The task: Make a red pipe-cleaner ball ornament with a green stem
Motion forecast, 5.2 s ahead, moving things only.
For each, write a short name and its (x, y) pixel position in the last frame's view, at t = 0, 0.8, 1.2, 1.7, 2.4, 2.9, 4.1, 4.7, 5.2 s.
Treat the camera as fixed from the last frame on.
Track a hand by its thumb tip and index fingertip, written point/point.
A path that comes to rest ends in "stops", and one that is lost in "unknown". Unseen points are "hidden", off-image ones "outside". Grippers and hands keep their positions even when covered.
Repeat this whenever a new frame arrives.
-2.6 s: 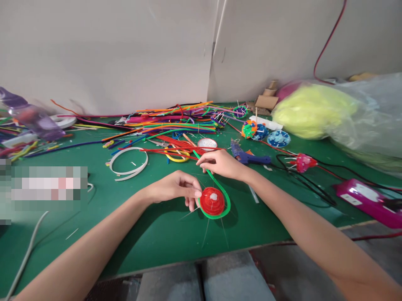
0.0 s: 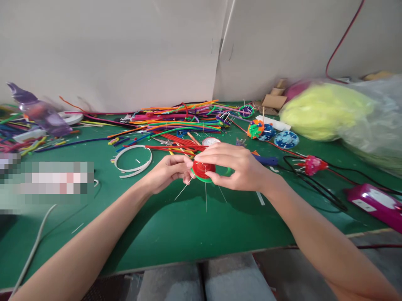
red pipe-cleaner ball with wire spokes: (203, 168) (203, 174) (205, 174) (204, 174) (209, 180) (208, 173) (203, 160) (202, 157) (209, 169)
green pipe cleaner: (206, 181) (204, 186) (204, 186) (204, 186) (212, 194) (216, 187) (202, 171) (212, 169) (225, 178)
left hand: (195, 166)/(191, 170) (194, 169)/(192, 171) (195, 169)/(193, 172) (196, 170)/(193, 173) (203, 178)/(199, 183) (198, 171)/(194, 176) (195, 161)/(194, 166) (194, 159)/(193, 165) (199, 172)/(194, 176)
right hand: (210, 170)/(196, 166) (210, 172)/(193, 172) (209, 177)/(194, 173) (208, 175)/(194, 174) (205, 177)/(195, 178) (210, 161)/(195, 159) (205, 167)/(194, 160) (212, 155)/(198, 146) (210, 152)/(200, 147)

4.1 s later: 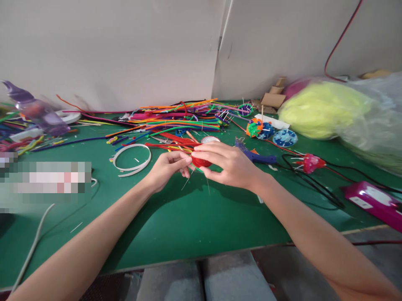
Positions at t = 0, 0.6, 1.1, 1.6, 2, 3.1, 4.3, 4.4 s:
red pipe-cleaner ball with wire spokes: (202, 159) (201, 155) (207, 167) (206, 175) (198, 162) (197, 168) (200, 209) (201, 210)
green pipe cleaner: (201, 170) (211, 167) (223, 177) (224, 182) (217, 176) (221, 178) (220, 203) (220, 204)
left hand: (194, 159)/(192, 165) (193, 158)/(191, 164) (198, 171)/(193, 175) (196, 173)/(190, 179) (189, 161)/(185, 170) (185, 164)/(179, 170) (185, 198)/(186, 199) (186, 200)/(187, 201)
right hand: (204, 166)/(193, 158) (210, 153)/(197, 144) (209, 151)/(199, 146) (206, 146)/(211, 157) (214, 179)/(213, 171) (238, 170)/(238, 166) (213, 171)/(209, 174) (212, 169)/(206, 171)

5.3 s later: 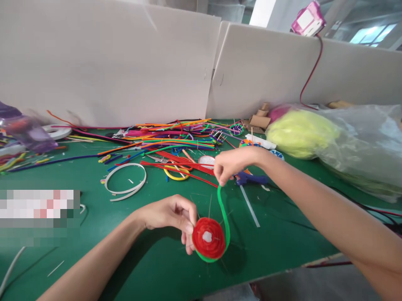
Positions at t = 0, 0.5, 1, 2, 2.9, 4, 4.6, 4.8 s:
red pipe-cleaner ball with wire spokes: (209, 238) (212, 232) (199, 175) (193, 172) (192, 173) (195, 174) (187, 164) (189, 166)
green pipe cleaner: (227, 226) (220, 213) (181, 179) (193, 186) (190, 200) (194, 204) (200, 206) (213, 213)
left hand: (195, 230)/(192, 230) (200, 227)/(195, 227) (190, 186)/(186, 190) (188, 182)/(189, 183) (185, 180)/(186, 182) (189, 182)/(190, 184) (185, 178)/(184, 177) (187, 180)/(187, 181)
right hand: (220, 188)/(225, 187) (192, 179)/(196, 179) (182, 203)/(176, 210) (205, 192)/(200, 191) (202, 168)/(194, 165) (196, 182)/(192, 163) (183, 184)/(185, 179) (186, 182)/(186, 180)

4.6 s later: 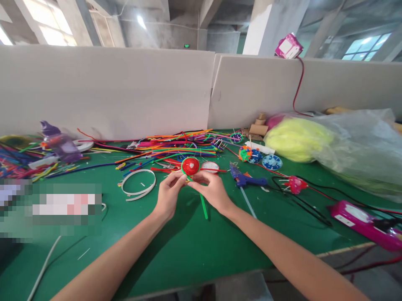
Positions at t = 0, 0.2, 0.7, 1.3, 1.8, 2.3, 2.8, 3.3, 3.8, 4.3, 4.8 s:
red pipe-cleaner ball with wire spokes: (191, 166) (193, 167) (196, 166) (194, 169) (194, 170) (193, 171) (193, 170) (194, 170) (194, 167) (194, 167) (180, 159)
green pipe cleaner: (202, 201) (214, 206) (214, 203) (216, 201) (212, 196) (210, 196) (201, 198) (193, 196) (196, 199) (198, 202) (194, 191)
right hand: (188, 182)/(190, 179) (190, 180)/(191, 180) (194, 177)/(195, 180) (196, 181)/(198, 184) (196, 179)/(197, 182) (195, 180)/(196, 182) (194, 180)/(197, 182) (194, 179)/(194, 179) (193, 179)/(195, 180) (193, 177)/(196, 181) (189, 183)/(191, 182)

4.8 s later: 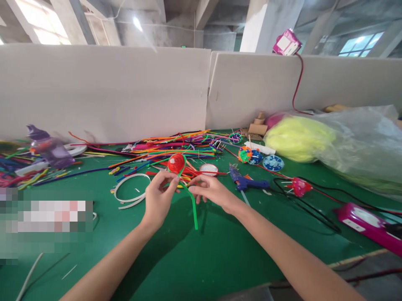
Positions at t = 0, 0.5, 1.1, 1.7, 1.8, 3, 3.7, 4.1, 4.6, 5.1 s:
red pipe-cleaner ball with wire spokes: (177, 164) (172, 164) (180, 169) (187, 173) (188, 174) (187, 175) stops
green pipe cleaner: (192, 198) (198, 191) (192, 175) (204, 167) (204, 168) (216, 177) (217, 183) (211, 197) (207, 199) (203, 196)
left hand: (180, 178)/(179, 180) (177, 175)/(175, 178) (182, 184)/(182, 185) (185, 190)/(188, 190) (186, 191)/(188, 191) (190, 189)/(187, 190) (192, 186)/(189, 188) (193, 190)/(191, 191) (192, 193)/(192, 187) (190, 193)/(193, 185)
right hand: (187, 190)/(189, 188) (193, 188)/(197, 195) (203, 169)/(203, 177) (202, 171)/(203, 173) (202, 171)/(205, 173) (206, 177)/(206, 176) (205, 179)/(202, 181) (196, 186)/(190, 190) (199, 188)/(195, 192) (198, 189)/(195, 193)

